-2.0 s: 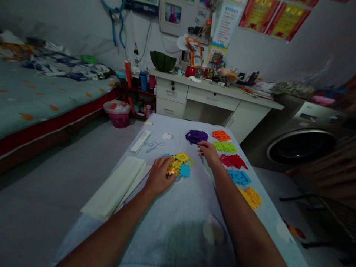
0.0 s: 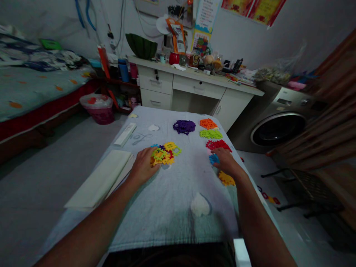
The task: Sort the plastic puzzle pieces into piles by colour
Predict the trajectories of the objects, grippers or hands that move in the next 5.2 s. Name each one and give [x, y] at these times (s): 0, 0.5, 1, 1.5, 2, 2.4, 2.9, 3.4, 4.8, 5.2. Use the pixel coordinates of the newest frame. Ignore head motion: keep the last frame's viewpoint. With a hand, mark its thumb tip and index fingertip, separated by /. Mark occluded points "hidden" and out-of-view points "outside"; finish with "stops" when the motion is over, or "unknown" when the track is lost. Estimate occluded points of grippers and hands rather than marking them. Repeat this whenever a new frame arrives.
lime green openwork puzzle piece: hidden [162, 156] [170, 156] [178, 151] [214, 132] [213, 133] hidden hidden hidden hidden
yellow square puzzle piece: hidden hidden hidden hidden hidden hidden [169, 146] [167, 150] [224, 169] [230, 176]
left hand: [158, 163]/[158, 149] [162, 166]/[160, 148] [161, 168]/[157, 146] [160, 168]/[157, 149] [161, 165]/[158, 150] [160, 163]/[156, 146] [160, 162]/[158, 152] [161, 163]/[160, 150] [166, 172]/[165, 155] [166, 171]/[165, 155]
right hand: [214, 164]/[210, 154] [166, 164]/[166, 150] [175, 162]/[171, 150] [180, 157]/[179, 147] [214, 134]/[215, 130] [212, 133]/[215, 133] [185, 142]/[183, 138] [168, 157]/[166, 152] [223, 175]/[221, 163] [228, 182]/[229, 170]

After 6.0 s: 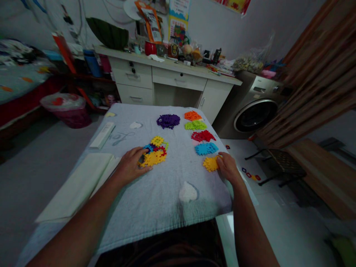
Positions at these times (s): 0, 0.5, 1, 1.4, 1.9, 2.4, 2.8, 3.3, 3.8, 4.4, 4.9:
yellow perforated puzzle piece: [157, 141] [157, 141] [156, 141] [174, 143] [218, 160] [215, 160] hidden hidden hidden hidden hidden
red open-frame puzzle piece: [161, 151] [161, 151] [161, 151] [161, 151] [161, 151] [161, 151] [161, 151] [163, 152] [165, 151] [166, 151] [195, 135]
right hand: [218, 157]/[216, 154] [169, 154]/[165, 149] [154, 144]/[158, 137] [174, 148]/[174, 137] [216, 163]/[216, 154] [209, 160]/[211, 153] [170, 157]/[169, 150] [165, 159]/[160, 147] [168, 154]/[166, 146] [167, 156]/[166, 148] [195, 137]/[196, 134]

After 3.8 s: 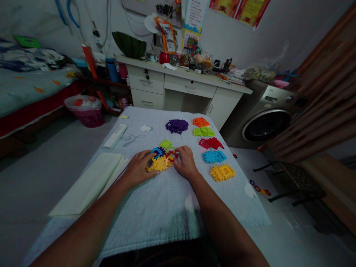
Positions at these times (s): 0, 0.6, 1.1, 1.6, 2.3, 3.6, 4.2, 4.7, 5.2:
red open-frame puzzle piece: [172, 156] [174, 156] [203, 142] hidden hidden hidden hidden hidden hidden
lime green open-frame puzzle piece: [172, 150] [172, 150] [172, 150] [172, 150] [174, 149] [199, 130] hidden hidden hidden
solid lime green puzzle piece: [166, 144] [166, 144] [166, 144] [166, 144] [166, 144] [166, 144] [166, 144] [165, 145] [178, 142]
right hand: [175, 159]/[173, 151] [175, 161]/[173, 153] [203, 144]/[204, 140] [193, 145]/[194, 141] [174, 154]/[175, 145] [201, 130]/[202, 129] [184, 134]/[182, 133] [170, 149]/[163, 141] [179, 141]/[180, 142]

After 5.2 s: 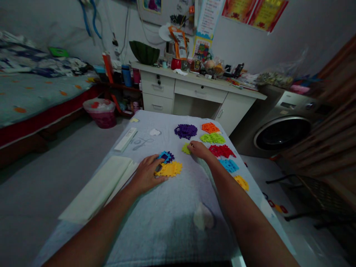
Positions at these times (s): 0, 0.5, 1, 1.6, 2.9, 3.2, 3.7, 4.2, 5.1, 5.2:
solid lime green puzzle piece: [187, 148] [197, 141] [216, 134] hidden hidden hidden hidden hidden hidden hidden
blue openwork puzzle piece: [166, 156] [166, 156] [166, 156] [166, 156] [179, 153] [180, 153] [221, 157] [230, 163] hidden hidden
right hand: [188, 147]/[189, 148] [196, 146]/[198, 139] [215, 137]/[220, 134] [182, 151]/[178, 146] [179, 156]/[180, 146] [181, 159]/[179, 148] [224, 162]/[215, 153] [232, 169]/[225, 159] [175, 176]/[173, 162] [175, 175]/[173, 162]

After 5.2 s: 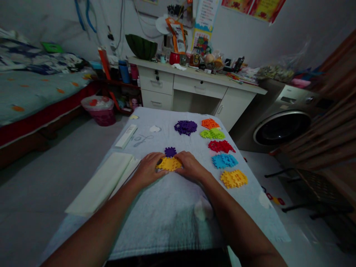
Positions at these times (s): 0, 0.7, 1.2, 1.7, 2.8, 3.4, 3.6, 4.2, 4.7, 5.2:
solid yellow square puzzle piece: [175, 163] [185, 162] [220, 172] [222, 181] hidden hidden hidden hidden hidden hidden
yellow openwork puzzle piece: hidden [172, 164] [172, 164] [172, 164] [178, 167] [221, 170] [237, 175] hidden hidden hidden
solid yellow square puzzle piece: hidden hidden hidden hidden [167, 165] [167, 165] [167, 165] [167, 165] [167, 167] [177, 166]
right hand: [176, 170]/[173, 158] [187, 168]/[181, 155] [224, 179]/[215, 164] [225, 185]/[216, 173] [181, 175]/[177, 159] [225, 177]/[217, 162] [241, 181]/[232, 166] [217, 176]/[212, 162] [171, 175]/[167, 165] [181, 161]/[177, 163]

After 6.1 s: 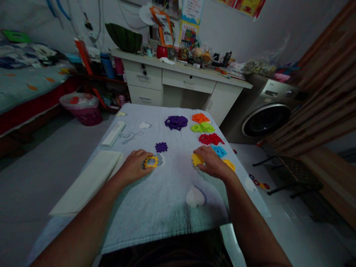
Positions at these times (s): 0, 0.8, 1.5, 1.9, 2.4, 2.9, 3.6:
solid yellow square puzzle piece: [197, 159] [226, 164] hidden hidden hidden hidden hidden
yellow open-frame puzzle piece: [150, 162] [152, 163] [153, 163] [158, 164] [205, 160] [227, 164] hidden
right hand: [198, 165]/[192, 154] [225, 168]/[219, 157] [153, 171]/[151, 158] [161, 171]/[156, 158] [210, 164]/[201, 153] [231, 168]/[224, 156] [205, 162]/[200, 153]

